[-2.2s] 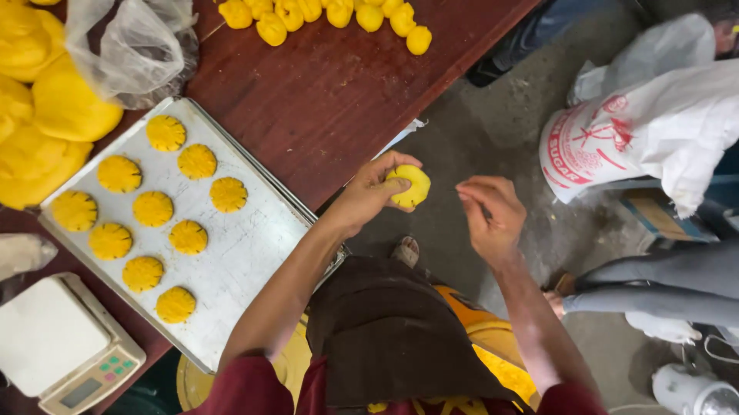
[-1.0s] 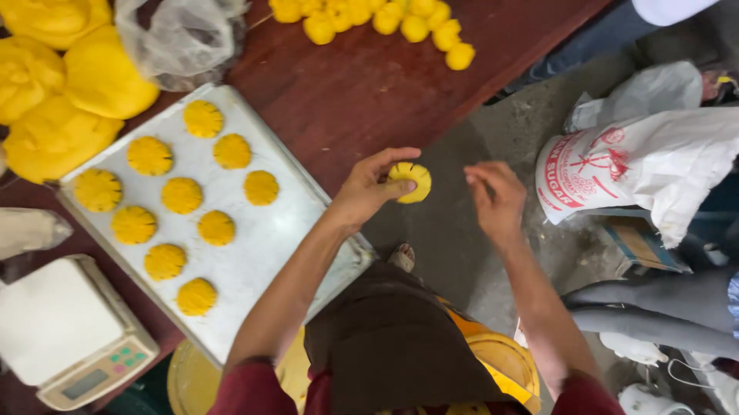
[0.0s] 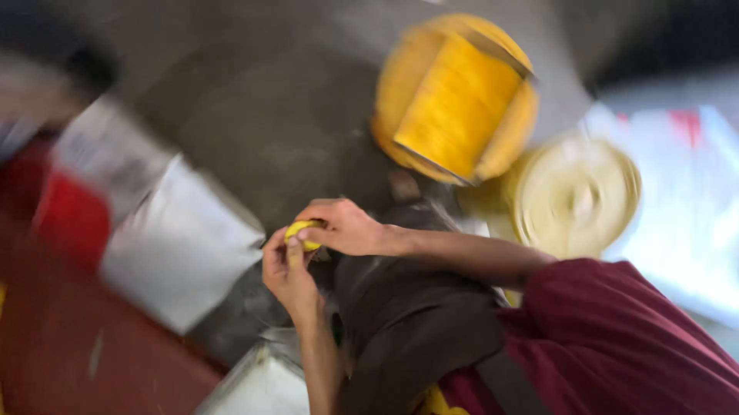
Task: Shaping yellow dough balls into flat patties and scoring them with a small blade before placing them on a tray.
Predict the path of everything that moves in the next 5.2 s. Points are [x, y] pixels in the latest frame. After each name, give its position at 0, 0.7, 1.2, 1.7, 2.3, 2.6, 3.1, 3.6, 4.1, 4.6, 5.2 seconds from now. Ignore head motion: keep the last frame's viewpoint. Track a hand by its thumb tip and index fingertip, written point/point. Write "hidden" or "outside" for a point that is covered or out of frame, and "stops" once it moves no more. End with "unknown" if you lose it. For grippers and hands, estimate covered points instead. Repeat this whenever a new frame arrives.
scored yellow dough patty: [304, 235] [514, 198] [507, 169] [516, 110] [491, 126] [480, 134] [463, 145] [448, 125] [463, 120] [480, 129] [486, 112]
left hand: [298, 236]/[294, 227] [468, 155]/[469, 112] [467, 168]/[467, 158] [452, 177]/[451, 163] [430, 172]/[425, 155] [461, 151]/[453, 135] [453, 138]/[449, 143] [439, 120]/[437, 118] [447, 123]/[445, 116] [473, 130]/[469, 115] [492, 125]/[484, 94]
right hand: [307, 232]/[301, 224] [518, 196]/[513, 195] [513, 167]/[509, 164] [513, 136]/[512, 118] [433, 151]/[454, 123] [479, 123]/[470, 119] [497, 124]/[473, 121] [461, 145]/[461, 144] [482, 132]/[477, 124] [512, 137]/[508, 127] [495, 120]/[500, 106]

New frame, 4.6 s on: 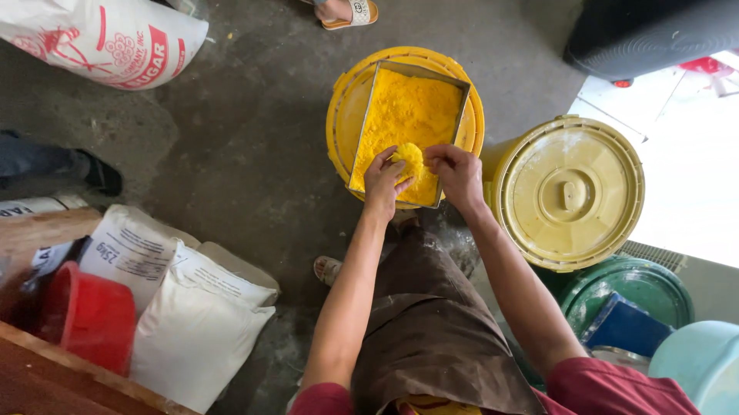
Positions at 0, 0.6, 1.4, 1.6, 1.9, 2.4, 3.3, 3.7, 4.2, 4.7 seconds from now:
scored yellow dough patty: [406, 160] [397, 148] [401, 159] [404, 163] [400, 168] [337, 212] outside outside outside outside
left hand: [401, 163]/[396, 148] [414, 154]/[398, 129] [411, 162]/[401, 145] [415, 164]/[405, 149] [400, 174]/[395, 158] [312, 242]/[313, 234] outside outside outside outside
right hand: [436, 161]/[429, 152] [416, 149]/[420, 132] [415, 165]/[409, 161] [420, 166]/[414, 159] [413, 173]/[407, 161] [337, 225]/[330, 224] outside outside outside outside

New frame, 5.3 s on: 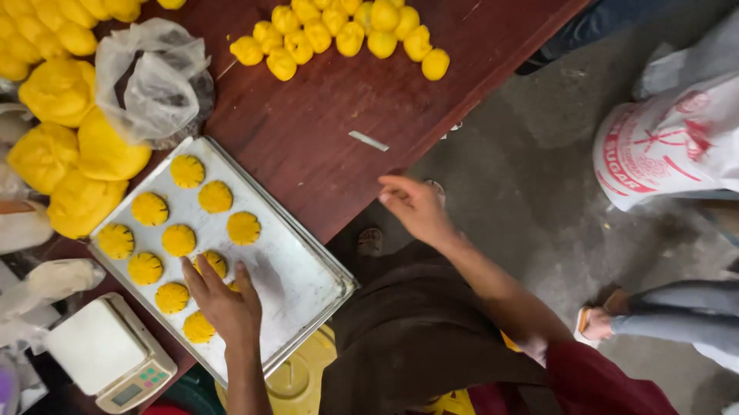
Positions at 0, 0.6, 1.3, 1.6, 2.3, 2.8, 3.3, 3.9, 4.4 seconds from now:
yellow dough piece: [435, 65] [440, 60] [222, 254] [249, 282] [299, 216] [317, 193] [324, 184] [320, 183] [315, 183]
left hand: [242, 267]/[203, 254] [447, 81]/[443, 41] [213, 269]/[204, 256] [237, 295]/[231, 283] [291, 223]/[284, 210] [316, 223]/[291, 197] [325, 184]/[320, 174] [317, 195]/[308, 171] [314, 198]/[307, 179]
right hand: [383, 201]/[380, 183] [480, 157]/[477, 139] [344, 214]/[333, 169] [351, 267]/[327, 250] [325, 216]/[308, 182] [444, 247]/[445, 247] [333, 178]/[329, 174] [332, 179]/[322, 167] [327, 189]/[321, 174]

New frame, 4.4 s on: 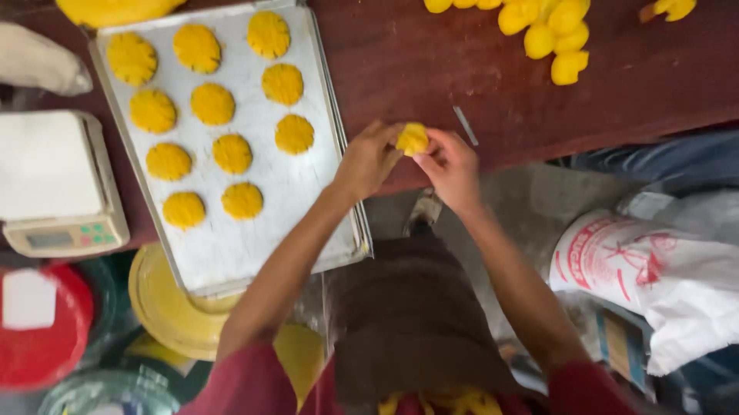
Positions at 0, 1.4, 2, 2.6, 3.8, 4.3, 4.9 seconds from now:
small metal blade: [465, 126] [465, 126] [465, 126] [465, 126] [448, 144] [445, 142] [430, 179]
yellow dough piece: [412, 139] [401, 146] [426, 132] [419, 139] [297, 186] [373, 186] [421, 109]
left hand: [398, 153]/[404, 130] [356, 160]/[359, 132] [416, 154]/[424, 139] [416, 134]/[415, 98] [297, 187]/[301, 167] [371, 186]/[376, 166] [417, 109]/[432, 78]
right hand: [417, 152]/[423, 134] [370, 92]/[391, 54] [442, 165]/[470, 135] [479, 166]/[499, 148] [436, 165]/[456, 151] [460, 150]/[458, 168] [438, 198]/[438, 191]

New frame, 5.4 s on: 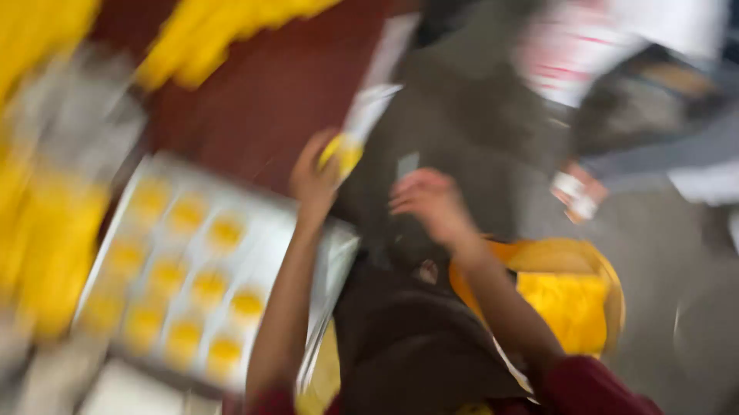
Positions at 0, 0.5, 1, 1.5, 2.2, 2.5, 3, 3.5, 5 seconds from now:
small metal blade: [406, 167] [454, 191] [503, 215] [512, 213] [528, 222] [482, 205] [516, 204] [547, 226] [576, 258]
yellow dough piece: [341, 154] [456, 207] [428, 179] [432, 179] [497, 213] [471, 195] [492, 186] [502, 193] [547, 225]
left hand: [336, 157]/[332, 134] [457, 205]/[460, 196] [427, 174]/[433, 166] [434, 172]/[438, 166] [500, 209]/[504, 197] [471, 198]/[476, 178] [497, 192]/[504, 169] [508, 197]/[511, 172] [557, 226]/[562, 200]
right hand: [417, 182]/[407, 187] [502, 231]/[496, 223] [512, 240]/[510, 232] [517, 234]/[515, 230] [529, 238]/[526, 234] [483, 220]/[479, 214] [516, 218]/[513, 210] [554, 241]/[561, 238] [590, 267]/[603, 265]

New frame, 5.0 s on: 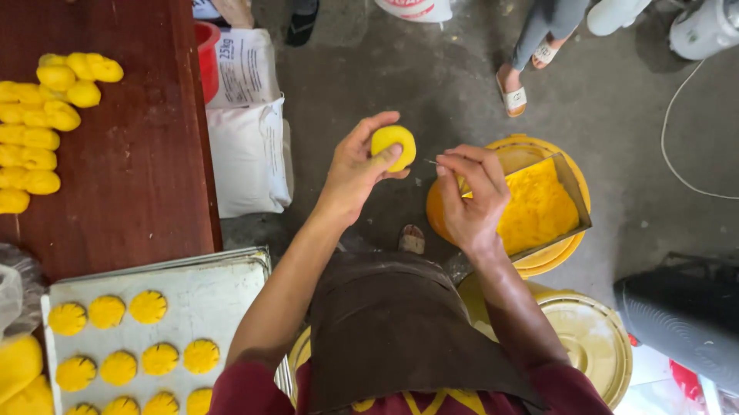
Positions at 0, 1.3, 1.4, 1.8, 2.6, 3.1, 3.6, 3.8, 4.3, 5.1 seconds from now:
small metal blade: [434, 163] [445, 171] [435, 170] [380, 169] [426, 161] [406, 167] [400, 159] [436, 163] [412, 160] [442, 167]
yellow dough piece: [393, 148] [390, 154] [389, 162] [365, 162] [379, 156] [356, 163] [382, 162] [387, 161] [375, 164] [411, 169]
left hand: [398, 145]/[399, 118] [401, 159]/[404, 140] [391, 158]/[401, 141] [373, 157]/[380, 142] [385, 150]/[389, 131] [361, 159]/[361, 136] [388, 162]/[393, 131] [392, 160]/[390, 145] [380, 163]/[385, 137] [422, 169]/[428, 154]
right hand: [443, 165]/[445, 158] [456, 170]/[456, 166] [447, 170]/[448, 166] [395, 172]/[392, 166] [439, 162]/[439, 157] [422, 166]/[418, 159] [422, 157]/[417, 154] [447, 160]/[445, 155] [431, 162]/[424, 156] [459, 166]/[459, 161]

